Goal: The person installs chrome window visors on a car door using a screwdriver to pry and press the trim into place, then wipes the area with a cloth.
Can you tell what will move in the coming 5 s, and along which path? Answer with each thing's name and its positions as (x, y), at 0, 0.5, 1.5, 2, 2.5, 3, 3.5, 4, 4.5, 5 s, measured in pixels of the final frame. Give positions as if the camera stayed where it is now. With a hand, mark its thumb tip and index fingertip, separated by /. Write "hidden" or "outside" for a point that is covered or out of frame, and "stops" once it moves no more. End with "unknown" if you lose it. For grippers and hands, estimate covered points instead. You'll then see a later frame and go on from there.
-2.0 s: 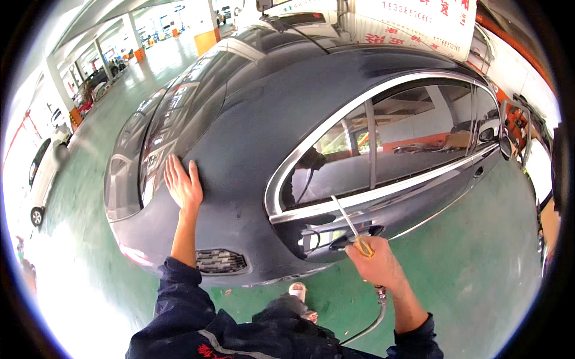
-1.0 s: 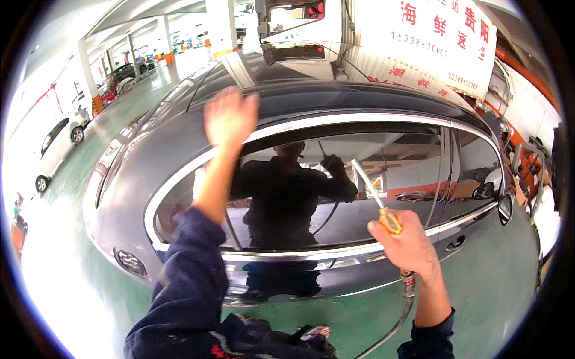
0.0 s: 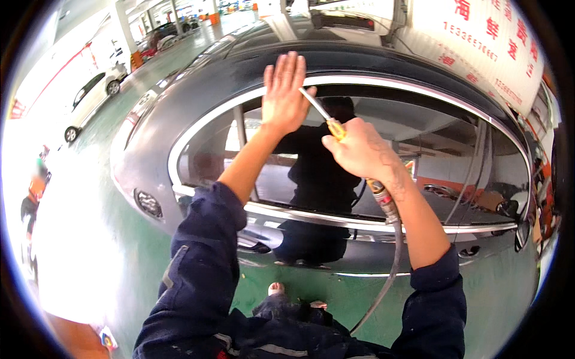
yellow air blow gun with metal nozzle and hose: (337, 130) (373, 202) (265, 284) (243, 329) outside hidden (176, 312) (222, 237) (230, 218) (220, 214)
dark rear car door with chrome window trim: (323, 208) (323, 208) (317, 223) (309, 259) (298, 325) (368, 342) (416, 327) stops
left hand: (307, 91)/(295, 59) (247, 254)/(235, 233) (236, 106)/(242, 109) (186, 184)/(197, 191) (164, 357)/(162, 329) unknown
right hand: (328, 143)/(345, 150) (355, 208)/(367, 217) (239, 278)/(262, 286) (224, 323)/(242, 331) outside unknown

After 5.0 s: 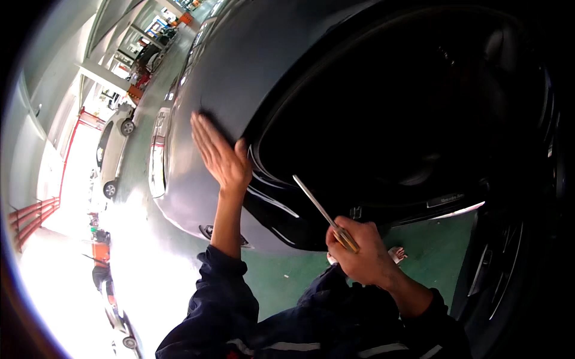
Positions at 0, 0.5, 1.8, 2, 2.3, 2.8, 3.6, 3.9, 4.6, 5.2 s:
yellow air blow gun with metal nozzle and hose: (345, 239) (315, 226) (297, 229) (297, 229) (293, 228) (293, 228) (302, 237) (308, 247) (317, 207) (421, 191)
left hand: (244, 135)/(202, 117) (252, 118)/(212, 87) (240, 150)/(205, 126) (242, 145)/(204, 121) (244, 139)/(203, 112) unknown
right hand: (330, 246)/(333, 244) (302, 232)/(303, 231) (288, 236)/(288, 232) (285, 233)/(286, 231) (284, 232)/(284, 230) (283, 232)/(283, 229) (286, 243)/(288, 240) (289, 248)/(291, 248) (302, 214)/(302, 219) (397, 197)/(393, 201)

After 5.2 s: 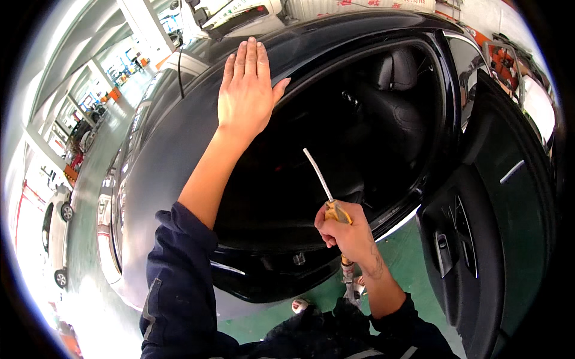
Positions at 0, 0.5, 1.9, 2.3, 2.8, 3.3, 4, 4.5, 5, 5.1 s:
yellow air blow gun with metal nozzle and hose: (338, 213) (355, 198) (353, 197) (351, 202) (348, 204) (357, 202) (351, 206) (341, 204) stops
left hand: (284, 77)/(261, 43) (279, 80)/(258, 49) (245, 112)/(230, 76) (250, 104)/(234, 70) (253, 105)/(238, 70) (250, 109)/(239, 72) (255, 103)/(244, 67) (259, 98)/(251, 62) stops
right hand: (321, 223)/(320, 227) (339, 209)/(338, 213) (335, 206)/(336, 210) (332, 210)/(333, 212) (330, 215)/(330, 217) (337, 211)/(338, 214) (332, 216)/(333, 219) (322, 213)/(322, 218) stops

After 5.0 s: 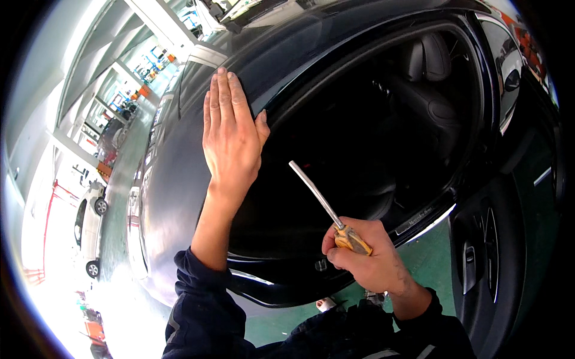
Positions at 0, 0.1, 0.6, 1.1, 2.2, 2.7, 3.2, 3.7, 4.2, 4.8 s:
yellow air blow gun with metal nozzle and hose: (352, 240) (349, 239) (347, 233) (341, 229) (349, 215) (363, 212) (361, 222) (363, 223) (360, 233) (350, 238)
left hand: (255, 110)/(234, 72) (256, 110)/(234, 72) (249, 118)/(230, 77) (259, 108)/(239, 67) (276, 94)/(257, 53) (295, 74)/(271, 34) (266, 99)/(242, 61) (260, 111)/(232, 76) (246, 129)/(219, 97) (253, 119)/(228, 88)
right hand: (328, 252)/(328, 253) (325, 251)/(326, 253) (322, 246)/(324, 249) (318, 243)/(319, 245) (326, 226)/(326, 232) (340, 222)/(339, 228) (336, 233)/(336, 237) (340, 236)/(339, 240) (336, 247)/(334, 249) (326, 250)/(325, 252)

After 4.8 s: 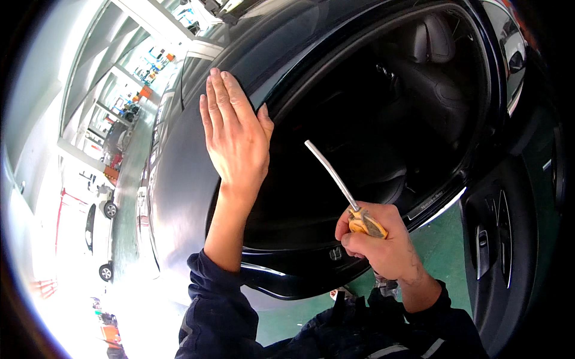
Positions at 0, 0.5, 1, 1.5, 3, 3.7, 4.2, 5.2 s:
yellow air blow gun with metal nozzle and hose: (367, 223) (368, 221) (369, 226) (370, 224) (376, 210) (384, 206) (385, 207) (396, 209)
left hand: (257, 104)/(229, 73) (265, 93)/(235, 61) (266, 93)/(236, 61) (263, 101)/(235, 68) (275, 94)/(243, 62) (291, 74)/(261, 40) (294, 71)/(264, 35) (299, 68)/(271, 31)
right hand: (342, 238)/(342, 240) (343, 236)/(342, 237) (343, 241)/(344, 242) (345, 240)/(343, 241) (355, 225)/(355, 230) (364, 218)/(362, 225) (364, 221)/(363, 226) (375, 223)/(372, 229)

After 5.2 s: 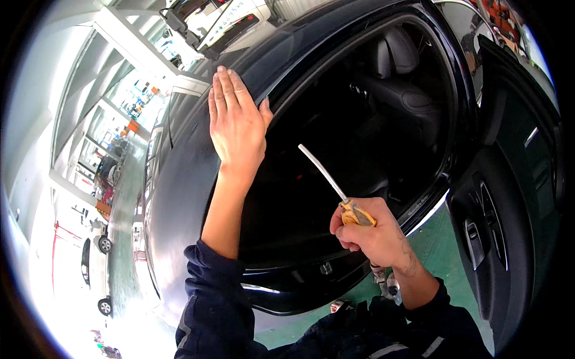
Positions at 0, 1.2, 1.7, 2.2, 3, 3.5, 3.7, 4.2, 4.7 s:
yellow air blow gun with metal nozzle and hose: (357, 213) (361, 217) (354, 217) (355, 217) (356, 219) (365, 217) (361, 220) (332, 229) (295, 265)
left hand: (260, 99)/(233, 71) (261, 99)/(233, 72) (270, 91)/(240, 62) (266, 96)/(238, 65) (268, 93)/(238, 66) (257, 103)/(228, 76) (288, 65)/(255, 39) (213, 175)/(185, 148) (202, 250)/(176, 241)
right hand: (338, 227)/(337, 233) (342, 232)/(342, 238) (335, 234)/(336, 238) (336, 233)/(337, 239) (337, 237)/(338, 242) (345, 235)/(346, 241) (341, 238)/(341, 241) (317, 245)/(317, 251) (282, 278)/(285, 282)

